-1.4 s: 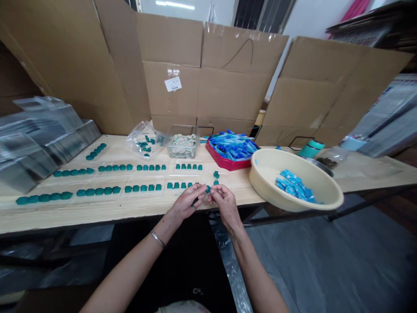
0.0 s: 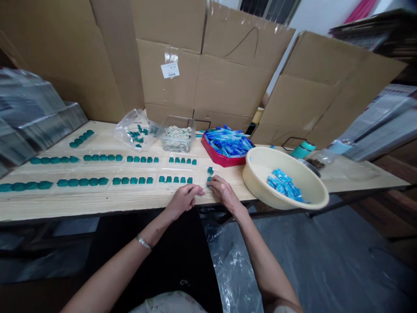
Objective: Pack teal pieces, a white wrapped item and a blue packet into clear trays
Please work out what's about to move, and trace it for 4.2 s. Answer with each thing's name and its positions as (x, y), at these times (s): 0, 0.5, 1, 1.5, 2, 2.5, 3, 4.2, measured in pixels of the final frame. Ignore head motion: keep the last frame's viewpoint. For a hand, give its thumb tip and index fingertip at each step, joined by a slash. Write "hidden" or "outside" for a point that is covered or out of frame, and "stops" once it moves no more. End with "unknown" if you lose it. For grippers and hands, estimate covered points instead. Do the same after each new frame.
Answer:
small teal piece: hidden hidden hidden hidden (186, 189) (196, 181) (199, 185) (208, 193)
left hand: (201, 187)/(204, 192) (198, 184)/(203, 187) (203, 191)/(207, 195) (201, 185)/(205, 191) (186, 172)/(198, 177) (194, 181)/(196, 183) (197, 186)/(194, 187) (200, 198)/(202, 198)
right hand: (211, 187)/(205, 187) (216, 172)/(213, 171) (212, 175)/(207, 177) (210, 178)/(204, 178) (188, 190)/(186, 183) (197, 183)/(199, 180) (202, 188)/(203, 182) (211, 195)/(206, 193)

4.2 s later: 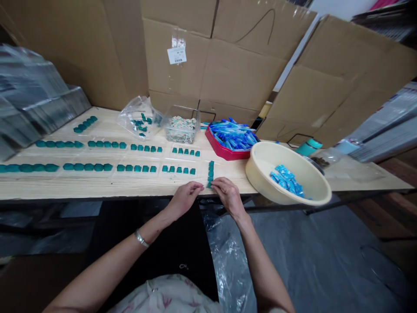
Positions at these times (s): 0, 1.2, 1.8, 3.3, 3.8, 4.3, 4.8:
right hand: (213, 186)/(208, 184) (220, 179)/(217, 174) (225, 171)/(223, 166) (185, 159)/(180, 150) (193, 165)/(187, 155) (176, 167)/(170, 156) (149, 185)/(137, 176)

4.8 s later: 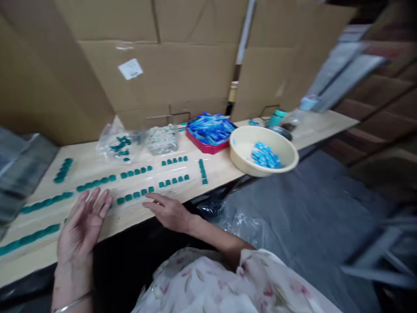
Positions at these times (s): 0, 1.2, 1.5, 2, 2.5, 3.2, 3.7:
left hand: (88, 201)/(90, 193) (238, 191)/(241, 184) (244, 175)/(253, 175) (220, 171)/(238, 171) (191, 190)/(191, 192) (225, 190)/(225, 181) (226, 194)/(226, 184)
right hand: (156, 210)/(143, 207) (262, 203)/(258, 198) (290, 203)/(274, 190) (273, 192)/(255, 183) (247, 201)/(240, 194) (286, 239)/(291, 236) (266, 220)/(270, 215)

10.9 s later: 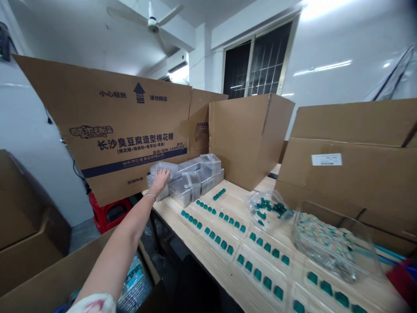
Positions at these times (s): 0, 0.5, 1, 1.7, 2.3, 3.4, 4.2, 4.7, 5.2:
stack of clear trays: (163, 172) (218, 210) (267, 295) (293, 312) (223, 279) (192, 293) (188, 293) (186, 292) (216, 285)
clear tray with teal pieces: (220, 194) (220, 194) (220, 194) (220, 194) (220, 194) (219, 195) (223, 194) (225, 219) (230, 235)
left hand: (166, 176)/(170, 174) (207, 211)/(203, 197) (259, 275)/(268, 278) (264, 287)/(255, 267) (220, 270)/(230, 267) (190, 280)/(191, 268) unknown

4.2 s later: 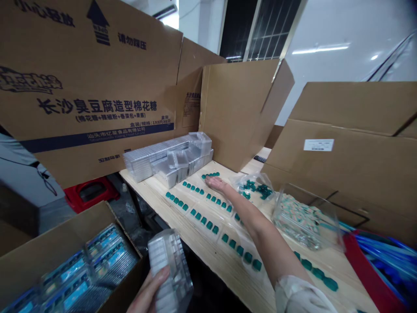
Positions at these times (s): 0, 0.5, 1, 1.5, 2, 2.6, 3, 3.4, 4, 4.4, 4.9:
stack of clear trays: (171, 278) (169, 277) (202, 275) (207, 288) (200, 285) (190, 278) (186, 278) (169, 262) (187, 272) (186, 274) (175, 261)
clear tray with teal pieces: (210, 176) (212, 201) (216, 217) stops
right hand: (211, 182)/(207, 182) (214, 217)/(210, 221) (218, 259)/(214, 259) (217, 273)/(214, 275) (207, 267)/(207, 270) (199, 263)/(200, 260) (196, 259)/(198, 262) (225, 220)/(224, 221) (197, 252)/(197, 250) (193, 258)/(193, 257) (234, 189)/(234, 190)

